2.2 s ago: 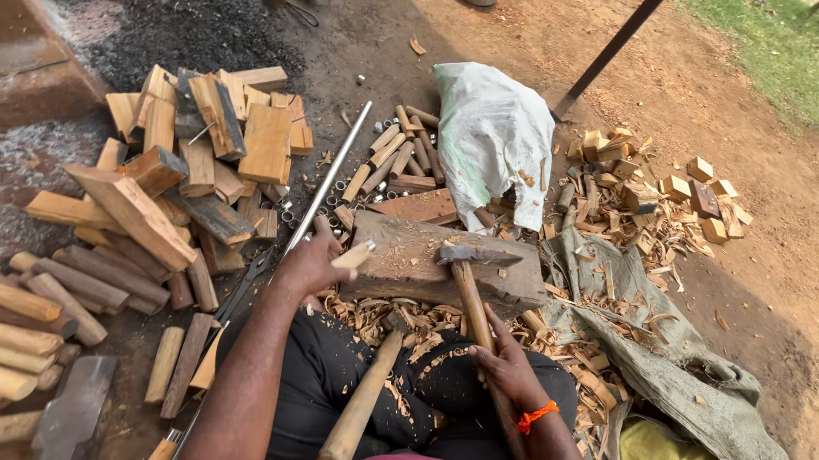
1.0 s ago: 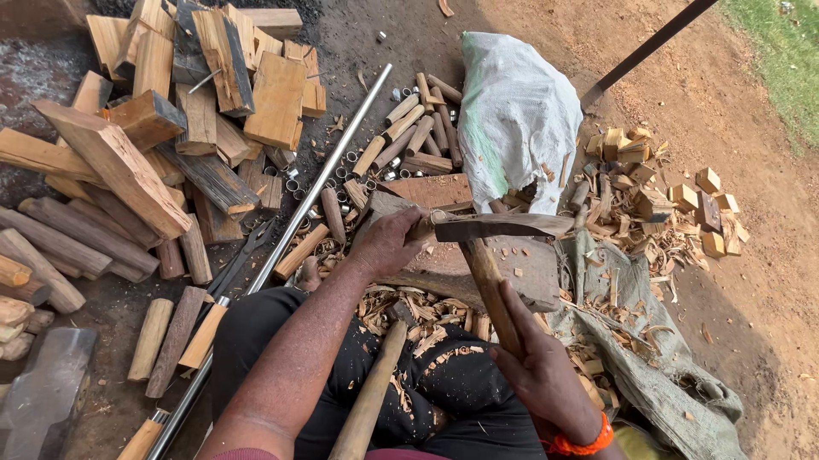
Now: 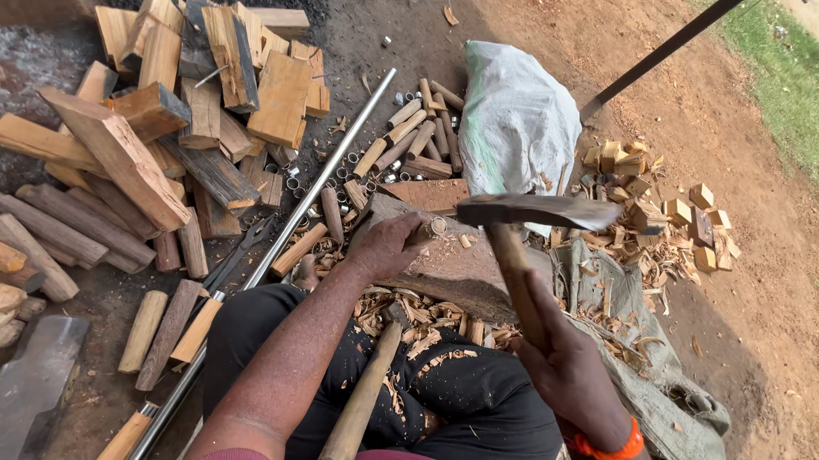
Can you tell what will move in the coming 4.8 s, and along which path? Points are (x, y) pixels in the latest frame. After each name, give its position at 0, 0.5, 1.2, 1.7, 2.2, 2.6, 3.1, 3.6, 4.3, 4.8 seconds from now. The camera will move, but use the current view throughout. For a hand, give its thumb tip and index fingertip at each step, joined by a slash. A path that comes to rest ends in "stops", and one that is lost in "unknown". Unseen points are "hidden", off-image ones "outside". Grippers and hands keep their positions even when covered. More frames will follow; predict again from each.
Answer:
short wooden handle with metal ferrule: (424, 233) (424, 232) (422, 232) (426, 232) (425, 233) (430, 230) (424, 225) (427, 236) (408, 222) (405, 226)
adze with curved steel blade and wooden handle: (520, 281) (545, 282) (487, 266) (500, 272) (521, 286) (498, 291) (502, 314) (500, 308) (476, 297) (460, 276)
left hand: (423, 248)/(426, 220) (423, 247)/(426, 222) (430, 252)/(420, 226) (434, 254)/(415, 224) (435, 252)/(414, 221) (438, 248)/(416, 217) (435, 255)/(415, 209) (414, 257)/(419, 229) (422, 189)/(424, 200) (415, 197)/(420, 208)
right hand: (519, 346)/(541, 277) (532, 347)/(567, 283) (495, 330)/(507, 258) (498, 341)/(520, 277) (495, 347)/(532, 292) (480, 349)/(508, 293) (492, 356)/(516, 299) (493, 349)/(522, 296) (469, 336)/(484, 271) (461, 320)/(468, 249)

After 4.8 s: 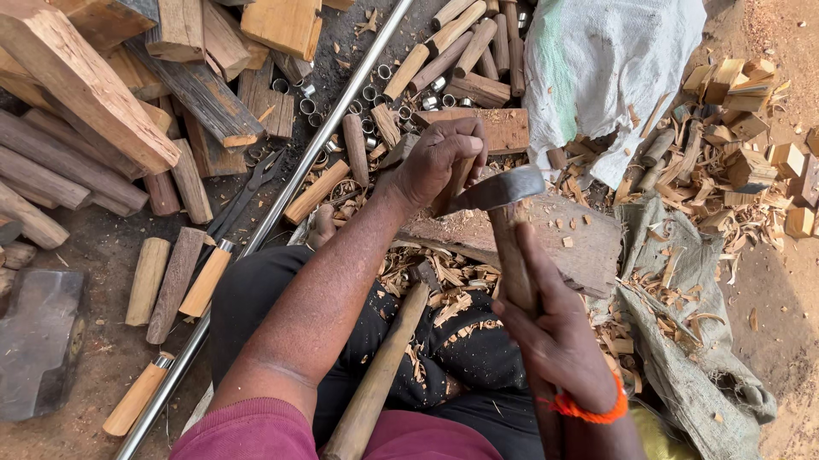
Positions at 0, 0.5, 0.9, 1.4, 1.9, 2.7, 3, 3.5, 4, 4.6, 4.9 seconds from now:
adze with curved steel blade and wooden handle: (514, 262) (520, 266) (520, 259) (517, 271) (549, 265) (508, 272) (508, 263) (529, 264) (540, 270) (532, 278) (530, 273)
left hand: (473, 143)/(477, 158) (482, 137)/(482, 152) (491, 136)/(482, 147) (494, 138)/(489, 151) (502, 147)/(487, 156) (504, 149)/(492, 155) (500, 146)/(489, 150) (503, 144)/(490, 154) (504, 147)/(485, 156) (497, 138)/(485, 154) (489, 137)/(479, 149)
right hand: (505, 316)/(533, 230) (511, 313)/(539, 231) (510, 305)/(549, 224) (506, 313)/(534, 241) (520, 312)/(563, 232) (497, 313)/(524, 240) (503, 308)/(536, 233) (510, 309)/(545, 233) (518, 314)/(558, 238) (503, 312)/(542, 242) (502, 309)/(538, 238)

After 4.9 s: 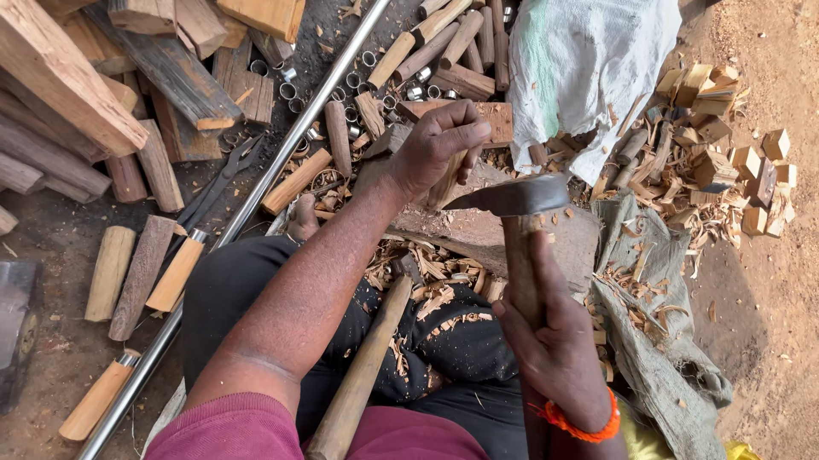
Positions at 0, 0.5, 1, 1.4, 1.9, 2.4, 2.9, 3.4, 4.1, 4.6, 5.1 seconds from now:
adze with curved steel blade and wooden handle: (522, 268) (513, 264) (536, 269) (548, 274) (506, 259) (501, 259) (525, 257) (545, 265) (523, 256) (535, 264) (511, 257)
left hand: (483, 133)/(472, 145) (485, 129)/(473, 143) (493, 149)/(479, 150) (493, 142)/(477, 147) (497, 142)/(483, 153) (494, 138)/(481, 147) (497, 145)/(480, 148) (500, 134)/(486, 145) (501, 132)/(489, 143) (490, 128)/(481, 140) (484, 125)/(474, 141)
right hand: (495, 304)/(531, 234) (493, 301)/(523, 231) (509, 307)/(552, 238) (511, 309)/(558, 237) (500, 305)/(532, 233) (496, 304)/(522, 231) (505, 299)/(539, 226) (513, 304)/(559, 233) (500, 300)/(536, 227) (503, 298)/(547, 228) (501, 295)/(533, 226)

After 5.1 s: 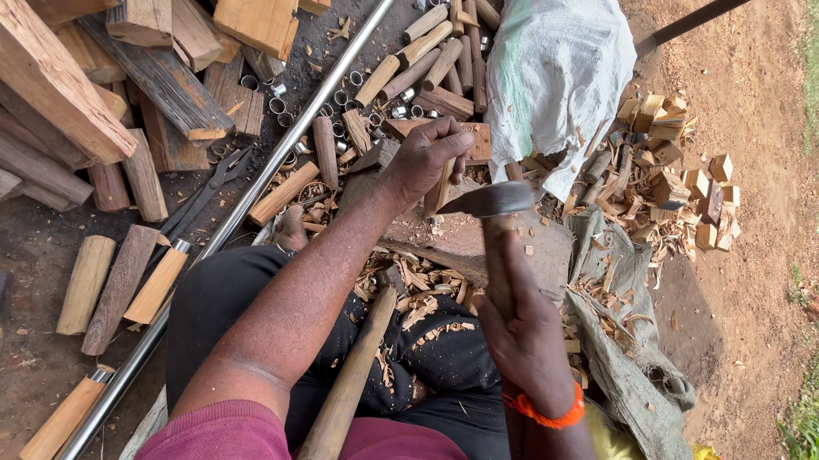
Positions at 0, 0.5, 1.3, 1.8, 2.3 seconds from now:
adze with curved steel blade and wooden handle: (498, 263) (492, 263) (496, 259) (512, 258) (515, 267)

